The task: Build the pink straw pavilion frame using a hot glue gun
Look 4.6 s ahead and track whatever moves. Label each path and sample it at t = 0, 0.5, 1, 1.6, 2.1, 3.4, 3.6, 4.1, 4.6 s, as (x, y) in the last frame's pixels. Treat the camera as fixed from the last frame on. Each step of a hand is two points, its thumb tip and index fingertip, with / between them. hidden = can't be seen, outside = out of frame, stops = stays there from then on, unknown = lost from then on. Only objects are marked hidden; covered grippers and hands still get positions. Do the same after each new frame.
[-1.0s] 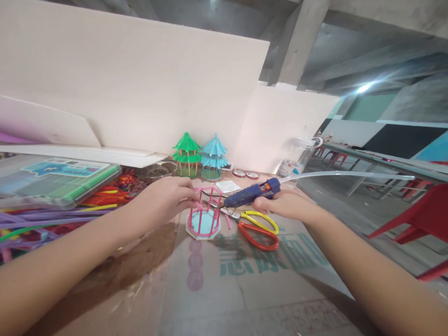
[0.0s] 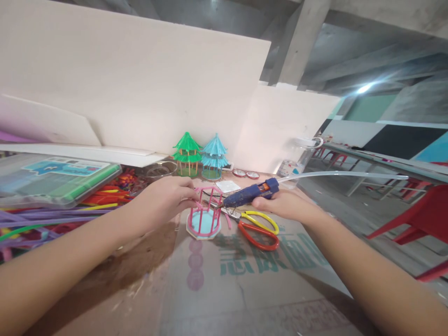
blue hot glue gun: (252, 193) (252, 193) (253, 193) (259, 176) (237, 175) (236, 178) stops
pink straw pavilion frame: (204, 214) (205, 214) (204, 214) (202, 215) (202, 215) (202, 215) (202, 214) (198, 202) (197, 203)
left hand: (201, 202)/(200, 204) (201, 203)/(201, 204) (202, 203)/(200, 204) (196, 196)/(195, 202) (191, 177)/(191, 180) (187, 178)/(180, 183) (196, 186)/(187, 188) (193, 175)/(185, 178) (193, 176)/(185, 178)
right hand: (243, 201)/(243, 202) (244, 200)/(247, 205) (244, 200)/(245, 205) (254, 180)/(252, 195) (234, 180)/(236, 182) (219, 208)/(213, 194) (215, 209)/(214, 211) (212, 206)/(208, 211) (214, 210)/(209, 214)

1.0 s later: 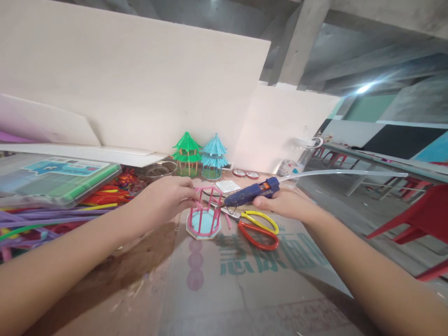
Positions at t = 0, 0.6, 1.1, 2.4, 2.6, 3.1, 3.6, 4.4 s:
blue hot glue gun: (253, 192) (259, 176) (237, 174) (236, 178) stops
pink straw pavilion frame: (204, 214) (202, 215) (202, 215) (202, 215) (202, 214) (198, 201) (197, 202) (202, 211)
left hand: (202, 202)/(200, 203) (196, 196)/(194, 201) (191, 177)/(191, 180) (187, 178)/(180, 183) (196, 186)/(187, 188) (193, 175)/(184, 178) (193, 176)/(185, 177) (198, 190)/(197, 191)
right hand: (244, 200)/(245, 205) (254, 180)/(252, 195) (234, 179)/(236, 182) (219, 208)/(212, 194) (215, 209)/(213, 211) (212, 206)/(208, 211) (214, 210)/(209, 214) (230, 187)/(227, 191)

